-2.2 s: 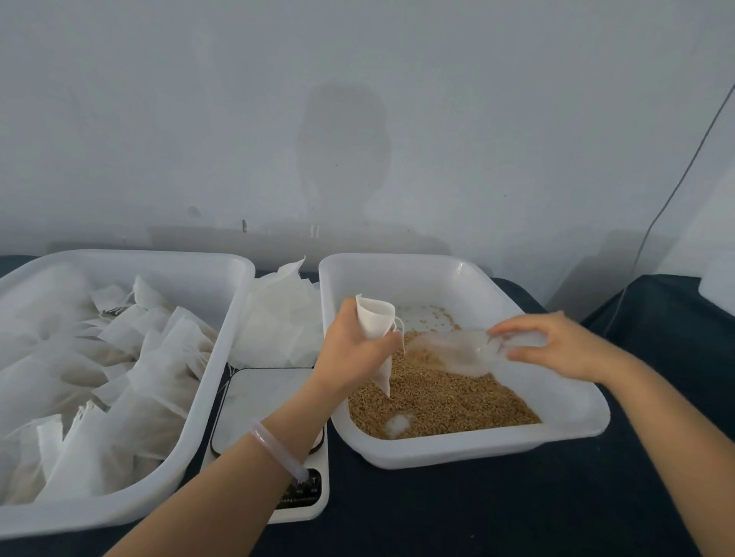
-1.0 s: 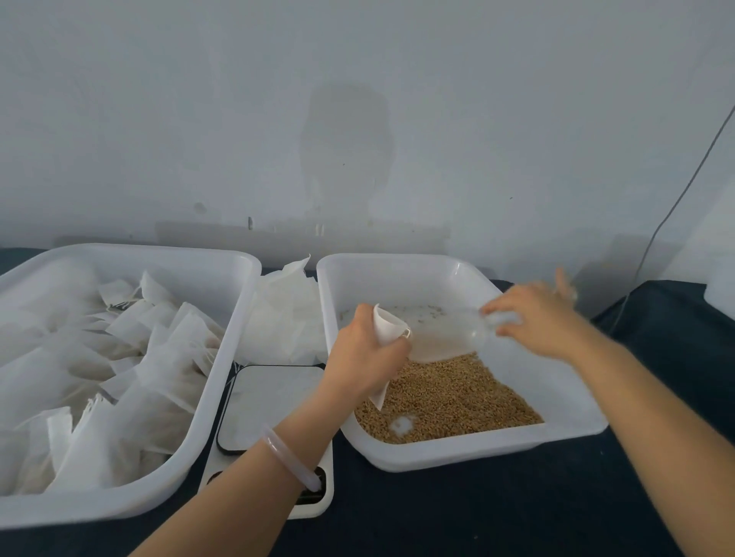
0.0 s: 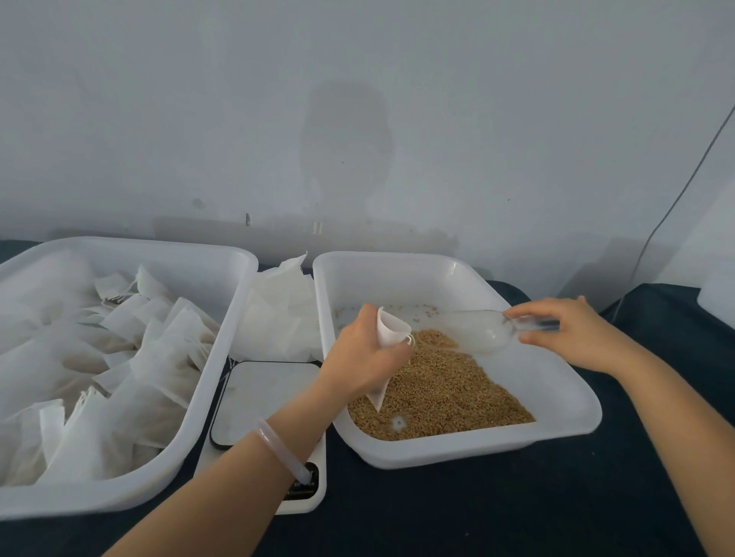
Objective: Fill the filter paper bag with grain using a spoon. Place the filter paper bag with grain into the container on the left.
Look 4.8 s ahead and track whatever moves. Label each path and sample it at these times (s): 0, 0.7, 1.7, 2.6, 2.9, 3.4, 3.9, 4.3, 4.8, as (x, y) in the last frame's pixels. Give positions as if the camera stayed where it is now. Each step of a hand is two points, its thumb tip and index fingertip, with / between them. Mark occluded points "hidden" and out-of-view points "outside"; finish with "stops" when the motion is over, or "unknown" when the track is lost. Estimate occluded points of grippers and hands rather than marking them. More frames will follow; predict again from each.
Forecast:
clear plastic scoop: (482, 330) (458, 303) (455, 380) (419, 401) stops
white filter paper bag: (386, 353) (390, 363) (388, 332) (361, 310) (315, 310) (307, 318) (271, 372) stops
left hand: (409, 339)/(387, 328) (420, 353)/(392, 336) (396, 298)/(408, 307) (346, 327)/(341, 333) (291, 318)/(289, 324) (314, 364)/(309, 353) (263, 366)/(241, 371) (266, 364)/(251, 369) (282, 376)/(262, 371)
right hand: (515, 333)/(499, 315) (495, 287)/(475, 270) (477, 382)/(464, 359) (365, 306)/(356, 291) (315, 325)/(314, 306) (357, 348)/(357, 321) (280, 360)/(303, 371) (279, 370)/(306, 374) (254, 386)/(275, 363)

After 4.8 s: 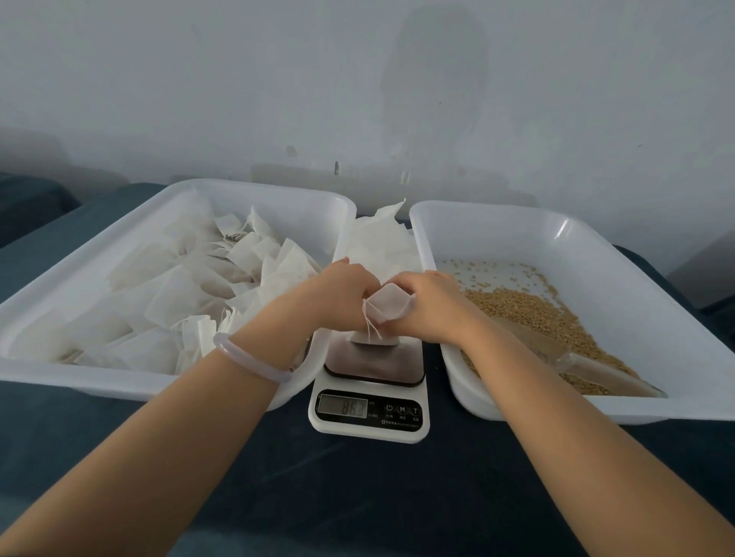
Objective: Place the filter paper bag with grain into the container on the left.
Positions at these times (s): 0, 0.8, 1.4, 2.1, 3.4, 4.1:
clear plastic scoop: (554, 357) (554, 357) (554, 357) (546, 356) (567, 328) (658, 252)
white filter paper bag: (382, 314) (384, 310) (387, 306) (397, 279) (390, 282) (520, 291)
left hand: (388, 317)/(368, 311) (377, 305)/(364, 314) (397, 306)/(379, 290) (392, 308)/(399, 294) (401, 309)/(407, 288) (521, 323)/(513, 290)
right hand: (365, 323)/(380, 305) (377, 327)/(379, 277) (392, 272)/(385, 289) (581, 369)/(570, 339) (620, 345)/(605, 314) outside/(728, 206)

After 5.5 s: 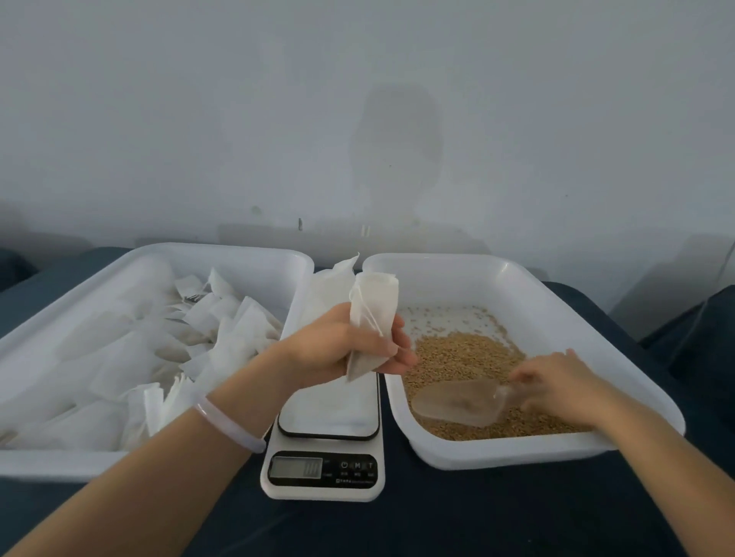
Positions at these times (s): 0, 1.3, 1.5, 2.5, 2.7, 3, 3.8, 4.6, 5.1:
clear plastic scoop: (480, 401) (498, 400) stops
white filter paper bag: (371, 322) (334, 374) (334, 380) (336, 371) (335, 371) (336, 371) (343, 336) hidden hidden
left hand: (392, 359)/(403, 339) (325, 358)/(314, 368) (331, 367)/(314, 372) (326, 365)/(323, 360) (325, 365)/(321, 362) (330, 366)/(329, 362) (337, 333)/(316, 342) (214, 333)/(206, 305) (296, 334)/(300, 303)
right hand: (499, 403)/(487, 367) (335, 368)/(344, 367) (337, 379)/(349, 383) (339, 379)/(336, 330) (342, 379)/(336, 331) (344, 376)/(336, 333) (324, 365)/(330, 343) (331, 346)/(331, 325) (332, 335)/(336, 324)

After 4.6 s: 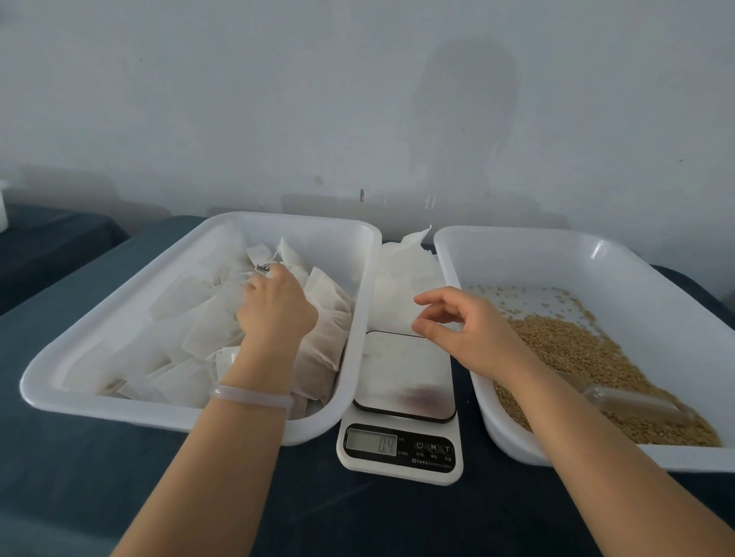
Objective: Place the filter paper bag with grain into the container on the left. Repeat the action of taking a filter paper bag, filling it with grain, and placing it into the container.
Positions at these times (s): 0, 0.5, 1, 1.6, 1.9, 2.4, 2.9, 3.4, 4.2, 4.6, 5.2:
white filter paper bag: hidden hidden (394, 282) (426, 314) (428, 301) (420, 318) (401, 321) (419, 303) (424, 306) (425, 310) (420, 324)
left hand: (289, 301)/(280, 273) (368, 307)/(372, 275) (372, 302)/(372, 271) (398, 253)/(415, 260) (401, 293)/(398, 246) (421, 304)/(416, 294) (420, 310)/(380, 310) (407, 305)/(393, 313) (409, 315)/(396, 309) (417, 332)/(388, 314) (434, 345)/(418, 301)
right hand: (410, 322)/(409, 300) (402, 310)/(404, 299) (426, 273)/(418, 271) (432, 312)/(442, 312) (441, 315)/(447, 310) (434, 298)/(437, 265) (420, 304)/(413, 299) (440, 289)/(430, 301) (437, 308)/(425, 318) (442, 308)/(427, 314) (432, 326)/(442, 340)

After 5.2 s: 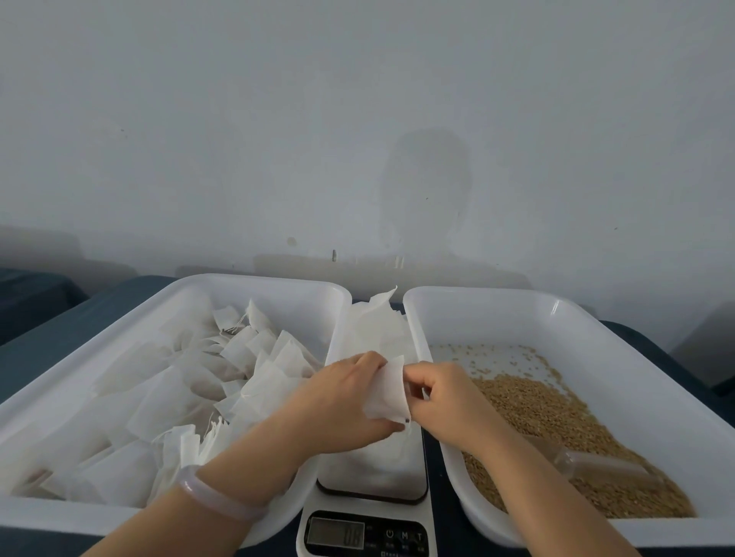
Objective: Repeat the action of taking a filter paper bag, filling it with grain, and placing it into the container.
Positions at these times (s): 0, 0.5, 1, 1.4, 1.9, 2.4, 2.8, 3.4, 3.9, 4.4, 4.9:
clear plastic scoop: (560, 459) (558, 469) (518, 456) (534, 486) (571, 457) (618, 382) (632, 369) (608, 360) (644, 459) (633, 431) (613, 356)
white filter paper bag: (387, 392) (375, 372) (370, 371) (371, 372) (377, 374) (484, 381) (505, 403) (507, 420) (486, 390) (491, 404) (500, 416)
left hand: (401, 414)/(384, 367) (396, 386)/(378, 363) (390, 384)/(376, 365) (394, 386)/(377, 367) (399, 396)/(378, 364) (517, 409)/(479, 365) (550, 435)/(510, 383) (549, 422)/(516, 389) (534, 407)/(517, 378) (516, 425)/(508, 405) (529, 437)/(523, 415)
right hand: (399, 393)/(409, 409) (604, 496)/(581, 446) (569, 481)/(565, 464) (591, 505)/(561, 482) (610, 465)/(589, 441) (670, 400)/(636, 369) (673, 349)/(643, 328) (645, 330)/(610, 306) (675, 442)/(644, 421) (691, 434)/(663, 406) (662, 334)/(631, 310)

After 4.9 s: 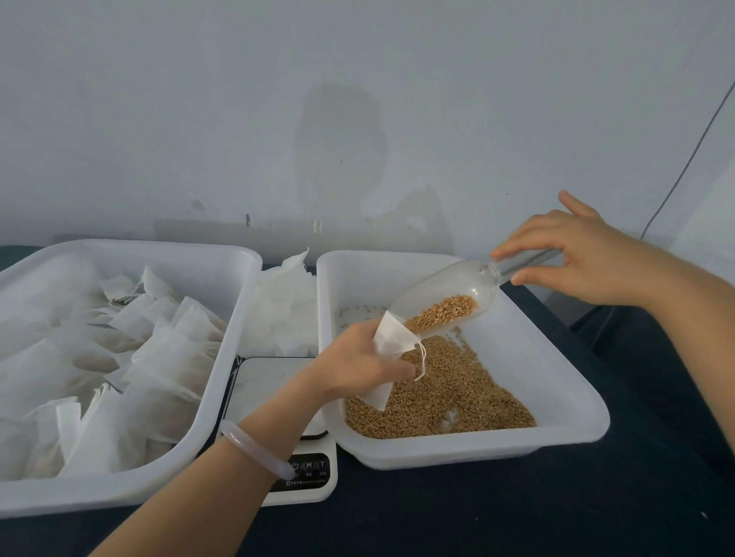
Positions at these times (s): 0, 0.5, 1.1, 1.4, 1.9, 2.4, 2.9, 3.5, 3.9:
clear plastic scoop: (464, 291) (455, 282) (430, 395) (397, 400) stops
white filter paper bag: (389, 354) (385, 345) (359, 324) (356, 315) (282, 321) (281, 350) (285, 363) stops
left hand: (412, 368)/(408, 350) (411, 360)/(405, 344) (370, 287)/(397, 303) (364, 254)/(399, 242) (285, 281)/(310, 273) (283, 354)/(256, 356) (277, 350)/(259, 356) (280, 371)/(264, 363) (281, 370)/(275, 357)
right hand: (508, 273)/(487, 255) (500, 265)/(478, 243) (456, 400)/(446, 379) (368, 325)/(353, 314) (296, 313)/(294, 325) (281, 358)/(280, 354) (295, 370)/(310, 367) (274, 384)/(280, 343) (274, 384)/(282, 335)

